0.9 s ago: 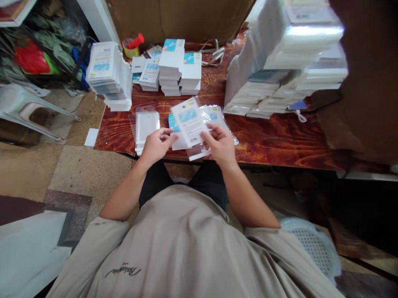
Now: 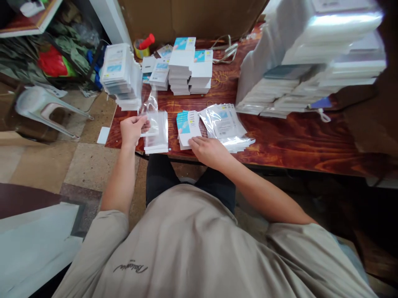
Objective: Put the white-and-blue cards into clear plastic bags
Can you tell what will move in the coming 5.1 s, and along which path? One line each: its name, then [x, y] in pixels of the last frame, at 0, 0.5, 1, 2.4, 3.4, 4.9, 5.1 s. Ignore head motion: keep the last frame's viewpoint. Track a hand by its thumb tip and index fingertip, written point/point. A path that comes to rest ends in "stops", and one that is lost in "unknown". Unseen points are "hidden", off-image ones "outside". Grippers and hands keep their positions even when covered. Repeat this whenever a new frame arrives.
clear plastic bag: [149, 112] [159, 111] [163, 115] [222, 127] [224, 123] stops
white-and-blue card: [188, 131] [190, 134] [182, 127] [222, 124] [224, 121] stops
clear plastic bag: hidden hidden hidden [154, 131] [151, 112] [176, 128] [190, 127]
white-and-blue card: hidden hidden hidden [189, 133] [185, 145] [175, 126] [188, 124]
left hand: [146, 116]/[146, 120] [164, 116]/[164, 123] [174, 124]/[172, 128] [153, 130]/[142, 125] [158, 116]/[157, 120] [187, 142]/[186, 144] [184, 134]/[179, 139]
right hand: [195, 145]/[192, 146] [204, 135]/[200, 141] [195, 141]/[190, 145] [233, 133]/[245, 125] [201, 139]/[199, 146] [186, 146]/[192, 136] [204, 134]/[203, 132]

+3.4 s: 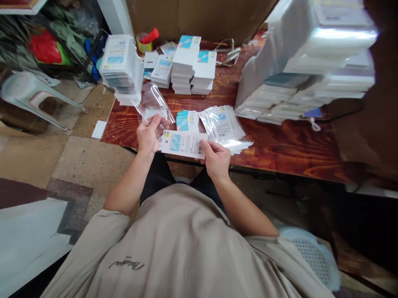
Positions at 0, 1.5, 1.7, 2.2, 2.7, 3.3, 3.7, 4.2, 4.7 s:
clear plastic bag: [154, 108] [180, 126] [193, 126] [222, 124] [224, 125] [224, 125] [224, 125] [224, 125] hidden
white-and-blue card: [184, 144] [177, 124] [190, 123] [222, 121] [224, 123] [224, 123] [224, 123] [224, 123] hidden
clear plastic bag: hidden hidden [157, 124] [154, 125] [152, 117] [150, 108] [152, 108] [171, 116] [222, 124]
white-and-blue card: hidden hidden hidden [188, 131] [188, 132] [187, 134] [189, 134] [183, 128] [222, 121]
left hand: [160, 113]/[158, 117] [188, 141]/[186, 143] [185, 133]/[179, 138] [151, 128]/[143, 123] [145, 114]/[145, 117] [152, 107]/[153, 110] [159, 108]/[162, 114] [178, 124]/[179, 125] [159, 127]/[151, 125]
right hand: [202, 139]/[199, 146] [187, 145]/[192, 136] [206, 134]/[204, 133] [212, 129]/[232, 120] [191, 144]/[194, 131] [194, 148]/[193, 150] [207, 136]/[207, 140] [188, 147]/[194, 151] [225, 129]/[230, 129]

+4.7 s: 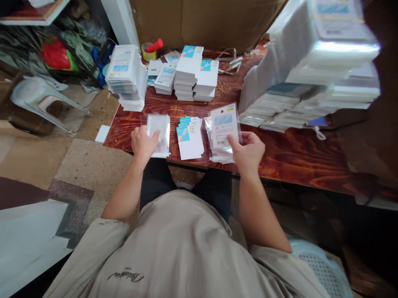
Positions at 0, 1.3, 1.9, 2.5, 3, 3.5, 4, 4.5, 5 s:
clear plastic bag: [157, 134] [163, 121] [215, 129] [227, 134] [227, 134] [227, 134] [227, 134] hidden hidden
white-and-blue card: [190, 141] [189, 136] [216, 127] [229, 131] [229, 131] [229, 131] [229, 131] hidden hidden
clear plastic bag: hidden hidden [163, 126] [155, 130] [140, 110] [142, 118] [157, 125] [226, 132] [229, 134]
white-and-blue card: hidden hidden [192, 138] [192, 138] [191, 140] [178, 140] [163, 132] [226, 129] [230, 132]
left hand: [161, 132]/[153, 130] [177, 127]/[172, 130] [174, 133]/[167, 133] [149, 128]/[147, 131] [150, 115]/[145, 120] [154, 120]/[149, 124] [167, 132]/[164, 129] [166, 136]/[156, 132] [156, 136]/[152, 135]
right hand: [227, 136]/[233, 136] [204, 148]/[197, 154] [222, 134]/[222, 133] [190, 155]/[190, 150] [192, 156]/[190, 158] [189, 139]/[191, 143] [177, 150]/[184, 146] [230, 132]/[236, 127] [189, 156]/[187, 149]

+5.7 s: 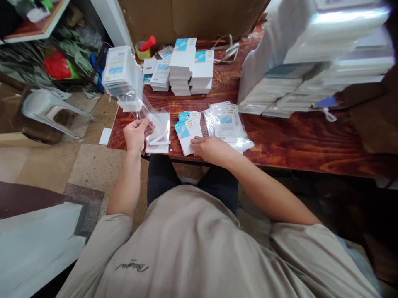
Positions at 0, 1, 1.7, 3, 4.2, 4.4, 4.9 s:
clear plastic bag: [143, 113] [152, 109] [171, 125] [221, 121] [225, 121] stops
white-and-blue card: [188, 137] [189, 129] [173, 125] [221, 119] [226, 119] stops
clear plastic bag: hidden hidden hidden [152, 126] [153, 114] [156, 118] [178, 127]
white-and-blue card: hidden hidden hidden [191, 137] [194, 130] [188, 131] [178, 126]
left hand: [150, 115]/[148, 121] [165, 119]/[163, 123] [181, 139]/[180, 137] [152, 128]/[148, 130] [171, 122]/[167, 128] [173, 125]/[170, 129] [190, 141]/[188, 141]
right hand: [197, 151]/[195, 152] [207, 135]/[201, 139] [184, 145]/[191, 142] [201, 135]/[210, 119] [207, 130]/[205, 133] [203, 136]/[199, 142] [187, 146]/[193, 132]

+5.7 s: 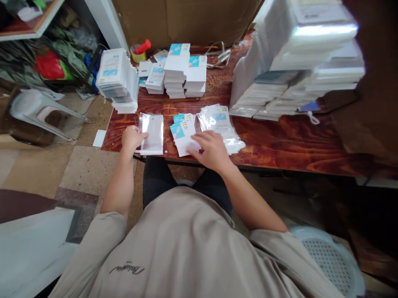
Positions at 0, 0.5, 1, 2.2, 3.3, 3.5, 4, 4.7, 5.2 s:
clear plastic bag: [150, 132] [146, 129] [147, 116] [165, 126] [220, 126] stops
white-and-blue card: [185, 138] [185, 140] [183, 146] [168, 127] [219, 123] stops
clear plastic bag: hidden hidden hidden hidden [150, 133] [147, 131] [148, 125] [150, 116] [156, 117]
left hand: [148, 135]/[141, 134] [146, 122]/[145, 127] [152, 118]/[152, 123] [175, 138]/[174, 132] [146, 133]/[141, 133] [140, 128]/[140, 131] [150, 122]/[145, 124] [167, 126]/[163, 127] [165, 129]/[162, 129]
right hand: [192, 148]/[194, 138] [187, 155]/[186, 158] [195, 143]/[196, 143] [181, 150]/[190, 136] [189, 151]/[189, 141] [186, 157]/[184, 152] [189, 154]/[188, 155] [201, 141]/[197, 143] [187, 149]/[191, 160]

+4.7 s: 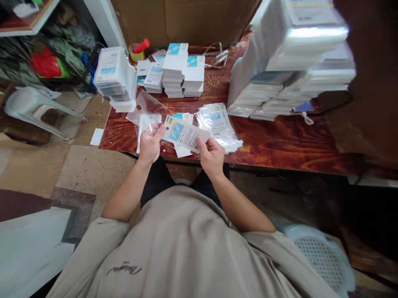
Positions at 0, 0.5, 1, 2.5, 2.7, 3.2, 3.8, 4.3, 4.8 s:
clear plastic bag: [148, 113] [154, 115] [171, 128] [216, 123] [216, 123] [216, 123] hidden hidden hidden
white-and-blue card: [185, 134] [179, 137] [171, 127] [216, 120] [216, 120] [216, 120] hidden hidden hidden
clear plastic bag: hidden hidden [146, 134] [146, 112] [145, 112] [166, 128] [218, 125] stops
white-and-blue card: hidden hidden hidden [179, 140] [184, 133] [168, 127] [218, 122] stops
clear plastic bag: hidden hidden hidden hidden hidden [146, 136] [151, 131] [138, 123] [147, 112]
left hand: [165, 124]/[162, 125] [163, 127]/[160, 127] [179, 141]/[175, 138] [157, 120]/[154, 123] [164, 124]/[162, 126] [180, 143]/[179, 141] [149, 135]/[140, 132] [133, 124]/[136, 127] [154, 119]/[155, 124]
right hand: [198, 139]/[195, 141] [185, 147]/[189, 158] [180, 147]/[189, 137] [198, 139]/[195, 148] [201, 137]/[195, 145] [177, 147]/[186, 139] [213, 133]/[220, 125] [190, 153]/[186, 154] [194, 138]/[193, 143]

